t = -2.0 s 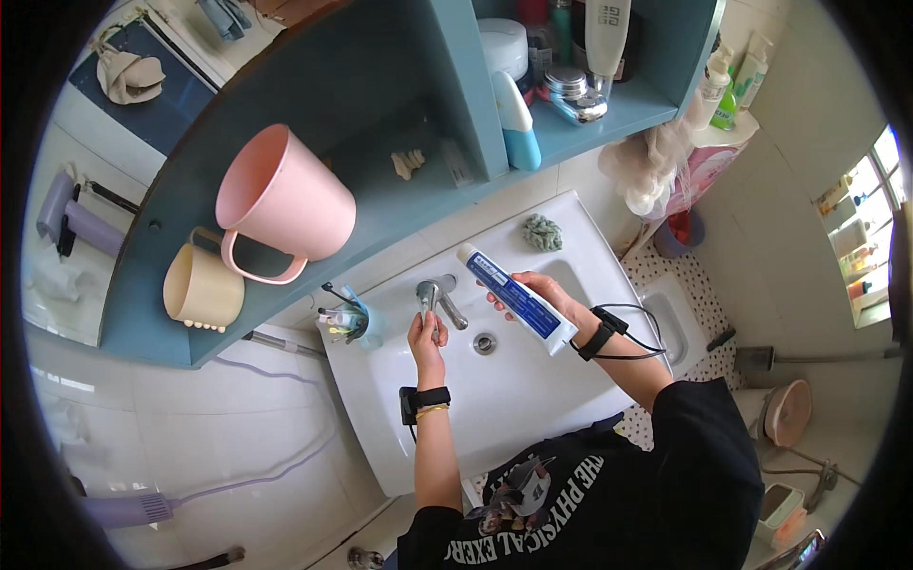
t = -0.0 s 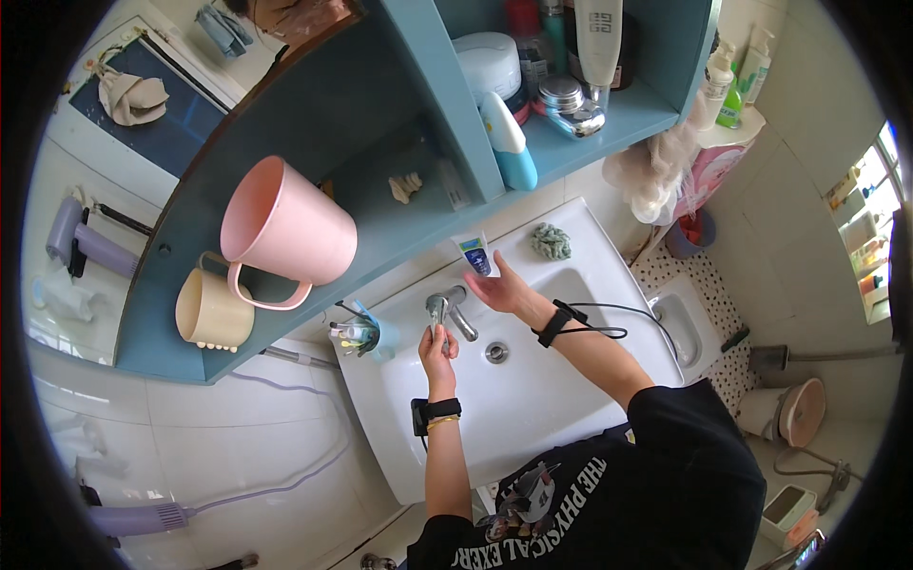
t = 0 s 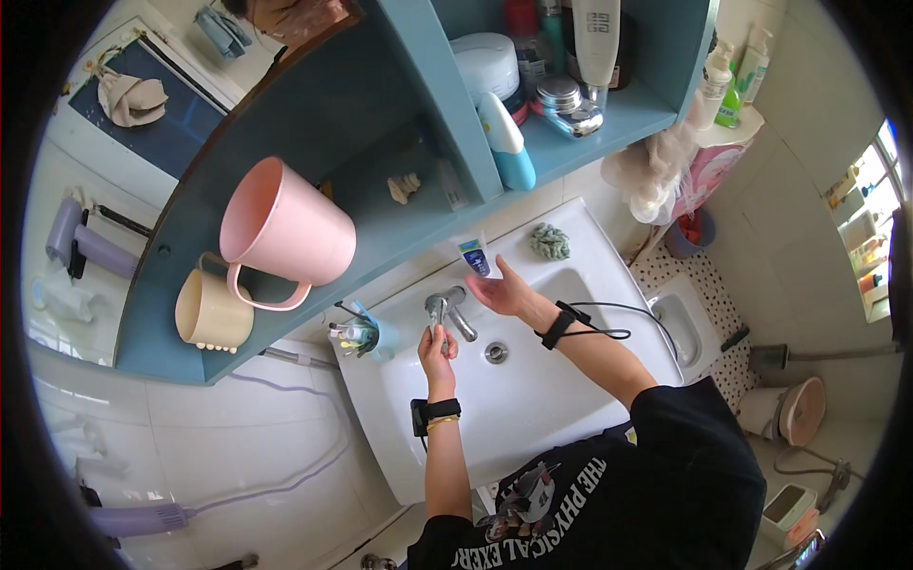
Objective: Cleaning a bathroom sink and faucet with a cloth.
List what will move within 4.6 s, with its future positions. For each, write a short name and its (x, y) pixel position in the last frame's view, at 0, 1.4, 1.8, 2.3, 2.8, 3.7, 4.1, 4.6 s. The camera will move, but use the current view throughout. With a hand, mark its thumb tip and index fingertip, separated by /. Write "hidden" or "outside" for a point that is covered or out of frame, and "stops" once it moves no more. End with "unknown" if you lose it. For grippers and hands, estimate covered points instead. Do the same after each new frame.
green-grey cleaning cloth: (549, 241) (562, 218) (530, 248) (559, 243) (559, 243) (564, 219) (555, 242) (604, 296)
right hand: (493, 255)/(472, 272) (561, 229)/(557, 214) (522, 265)/(521, 256) (536, 271)/(532, 265) (569, 243)/(566, 230) (568, 241)/(562, 228) (569, 243)/(562, 229) (618, 311)/(621, 291)

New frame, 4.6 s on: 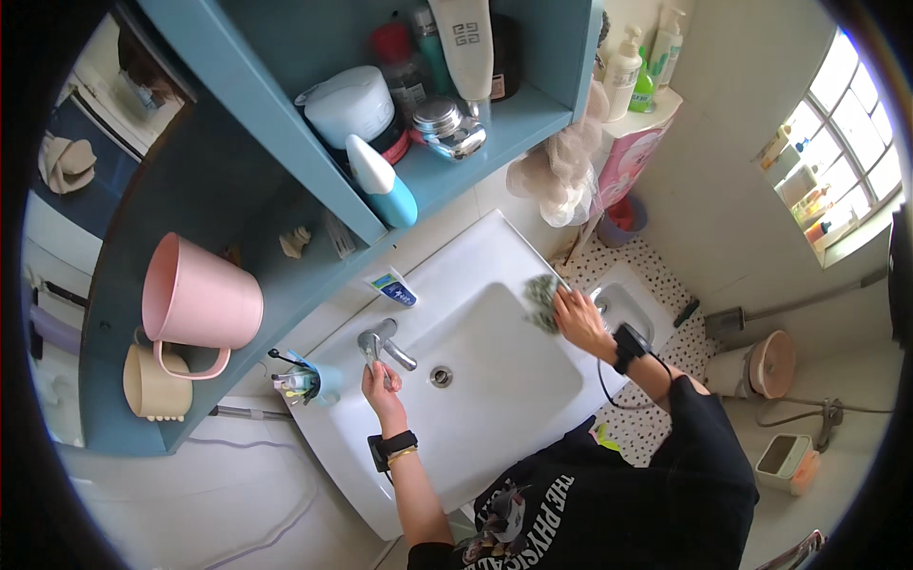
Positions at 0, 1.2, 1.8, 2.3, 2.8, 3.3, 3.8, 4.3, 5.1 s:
blue and white toothpaste tube: (394, 288) (394, 288) (394, 288) (394, 288) (394, 288) (394, 288) (394, 288) (394, 288) (495, 216)
green-grey cleaning cloth: (544, 301) (547, 336) (535, 298) (502, 265) (563, 343) (493, 258) (566, 347) (563, 367) (563, 367)
right hand: (560, 313)/(560, 293) (564, 351)/(561, 321) (550, 320)/(556, 285) (520, 279)/(525, 247) (581, 364)/(590, 328) (515, 266)/(515, 237) (584, 366)/(588, 333) (462, 316)/(463, 284) (490, 239)/(499, 228)

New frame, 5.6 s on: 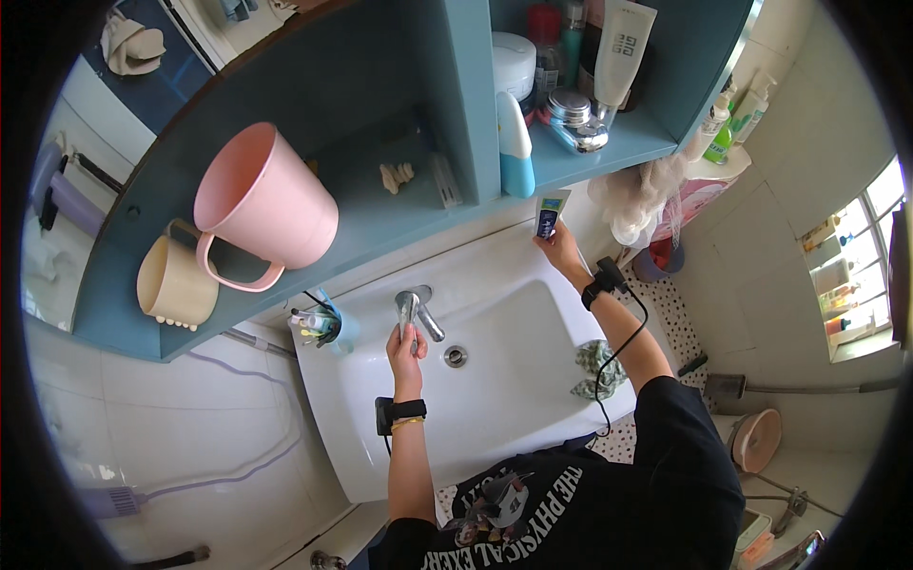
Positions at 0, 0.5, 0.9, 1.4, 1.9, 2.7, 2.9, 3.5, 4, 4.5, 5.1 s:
green-grey cleaning cloth: (598, 369) (598, 369) (596, 373) (507, 300) (431, 285) (397, 275) (443, 279) (456, 286) (470, 372) (350, 317) (283, 341)
light blue cup with toothbrushes: (328, 326) (328, 326) (328, 326) (328, 326) (328, 326) (328, 326) (328, 326) (334, 321) (345, 401) (362, 460) (340, 461)
chrome faucet: (412, 302) (413, 302) (413, 302) (414, 302) (415, 303) (420, 300) (431, 277) stops
left hand: (408, 323)/(416, 333) (409, 321)/(417, 332) (409, 319)/(417, 330) (408, 319)/(417, 332) (412, 322)/(421, 331) (422, 320)/(434, 331) (413, 328)/(424, 322) (348, 336)/(357, 340) (366, 419)/(378, 426) (383, 482)/(394, 485) (365, 490)/(373, 491)
right hand: (536, 237)/(545, 228) (572, 300)/(575, 286) (600, 380)/(601, 355) (523, 297)/(515, 282) (447, 292)/(435, 284) (430, 281)/(416, 271) (465, 279)/(453, 272) (479, 269)/(482, 264) (506, 344)/(507, 341) (403, 306)/(395, 294) (325, 342)/(307, 333)

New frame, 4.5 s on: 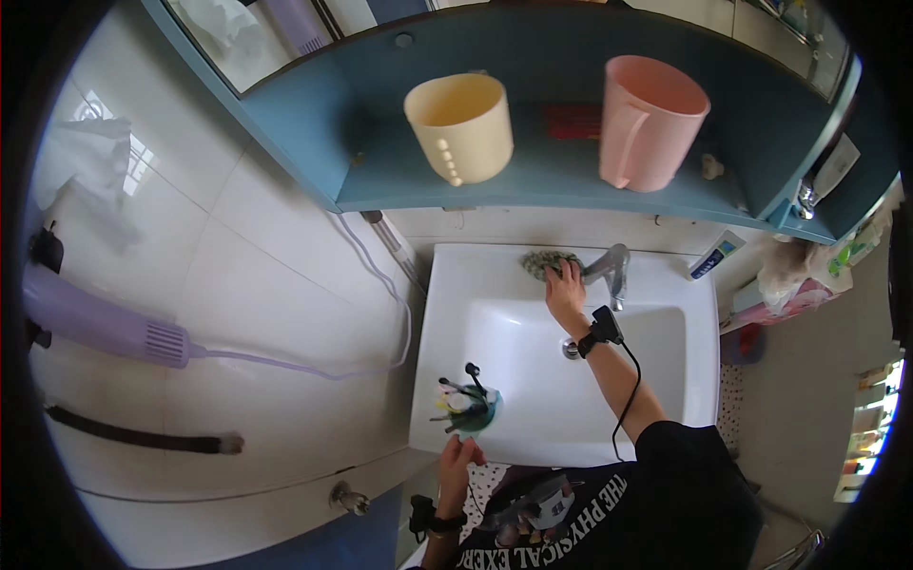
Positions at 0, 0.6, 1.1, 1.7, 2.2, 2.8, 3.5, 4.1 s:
green-grey cleaning cloth: (546, 265) (446, 269) (506, 273) (558, 272) (487, 283) (572, 305) (530, 353) (440, 327)
light blue cup with toothbrushes: (472, 409) (440, 403) (444, 397) (443, 398) (449, 395) (516, 275) (548, 267) (548, 267)
left hand: (468, 440)/(474, 447) (440, 442)/(445, 446) (443, 435)/(449, 440) (442, 433)/(447, 438) (439, 431)/(444, 440) (507, 306)/(512, 317) (516, 324)/(512, 313) (437, 464)/(433, 459)
right hand: (553, 282)/(551, 269) (453, 284)/(439, 269) (508, 290)/(501, 274) (561, 292)/(554, 274) (500, 303)/(484, 287) (580, 325)/(568, 307) (528, 344)/(519, 339) (447, 345)/(433, 335)

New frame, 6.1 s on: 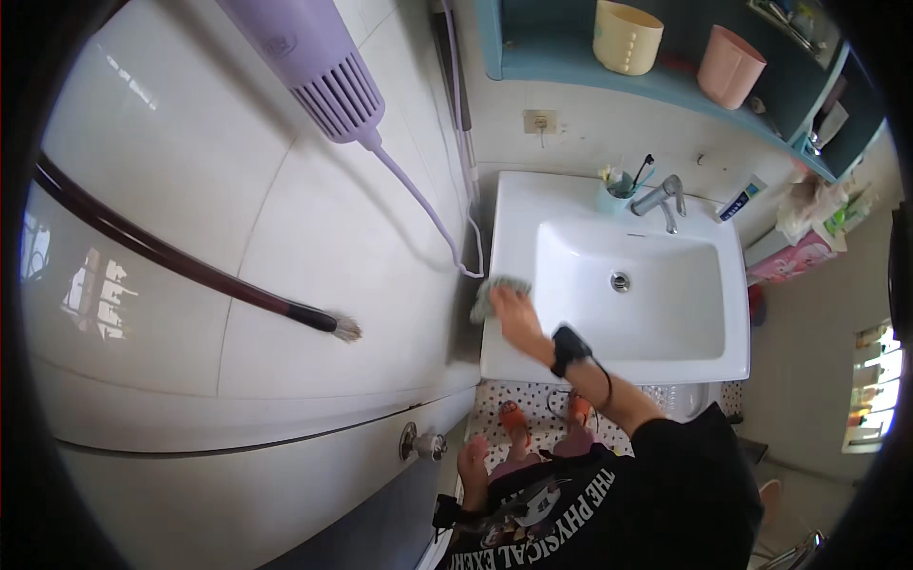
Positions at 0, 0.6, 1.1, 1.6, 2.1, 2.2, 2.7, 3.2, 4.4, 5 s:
green-grey cleaning cloth: (496, 295) (497, 287) (510, 229) (500, 283) (495, 358) (526, 366) (694, 372) (630, 373) (728, 331) (719, 359)
left hand: (481, 446)/(480, 440) (487, 442)/(489, 438) (490, 445)/(492, 440) (488, 426)/(493, 421) (480, 414)/(472, 405) (496, 396)/(488, 383) (513, 347)/(503, 335) (497, 338)/(487, 328) stops
right hand: (507, 305)/(497, 283) (502, 303)/(495, 281) (508, 242)/(504, 224) (504, 296)/(501, 273) (506, 372)/(496, 355) (529, 390)/(519, 372) (690, 389)/(689, 372) (621, 398)/(621, 380) (738, 330)/(738, 329) (727, 366)/(727, 361)

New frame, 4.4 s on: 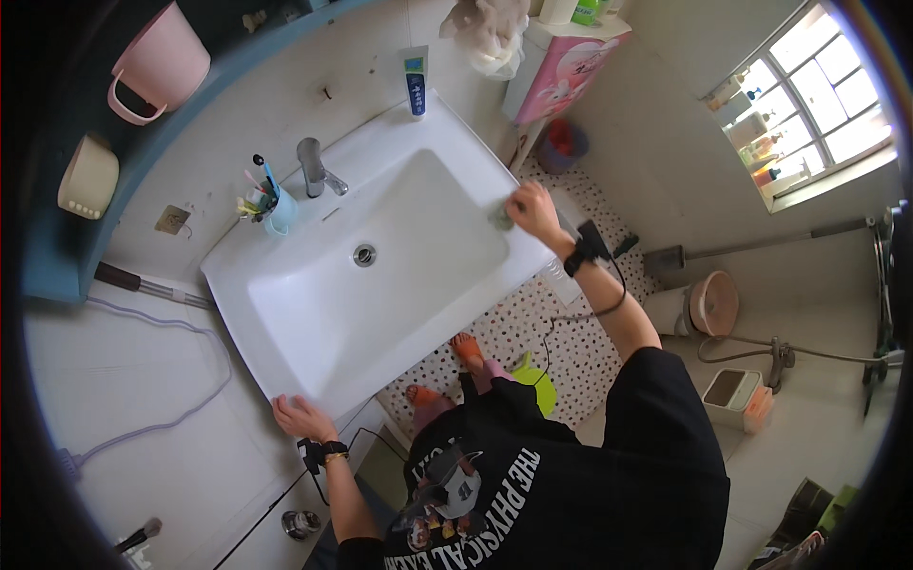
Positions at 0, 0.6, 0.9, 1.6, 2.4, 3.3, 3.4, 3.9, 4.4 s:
green-grey cleaning cloth: (502, 215) (512, 251) (532, 225) (507, 269) (393, 329) (351, 351) (349, 351) (409, 300) (326, 291)
right hand: (514, 205)/(513, 204) (528, 250)/(523, 246) (549, 228)/(547, 226) (525, 274)/(524, 271) (401, 327)/(402, 323) (357, 370)/(357, 368) (357, 362)/(354, 361) (411, 319)/(411, 317) (322, 316)/(319, 285)

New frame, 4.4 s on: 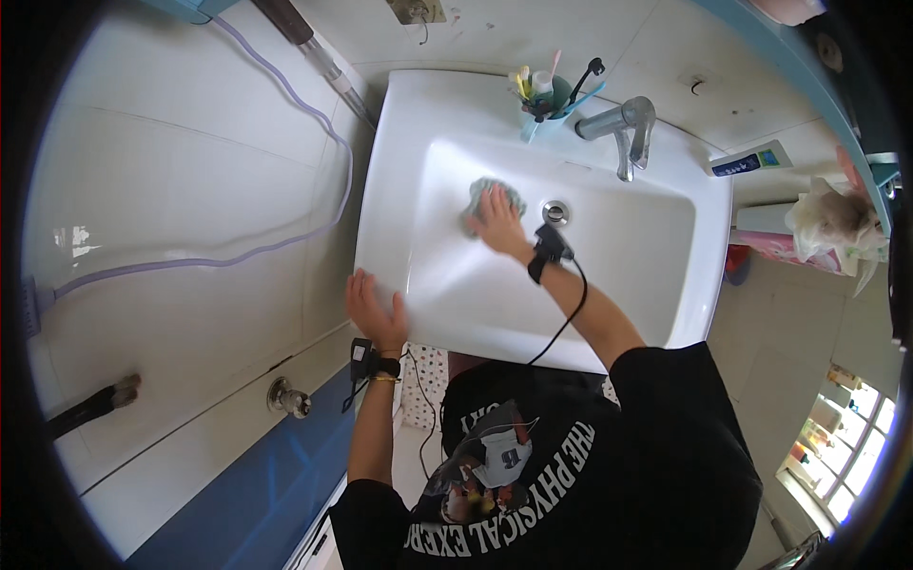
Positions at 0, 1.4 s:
green-grey cleaning cloth: (491, 202) (479, 187)
right hand: (467, 220)/(487, 189) (448, 199)/(466, 172)

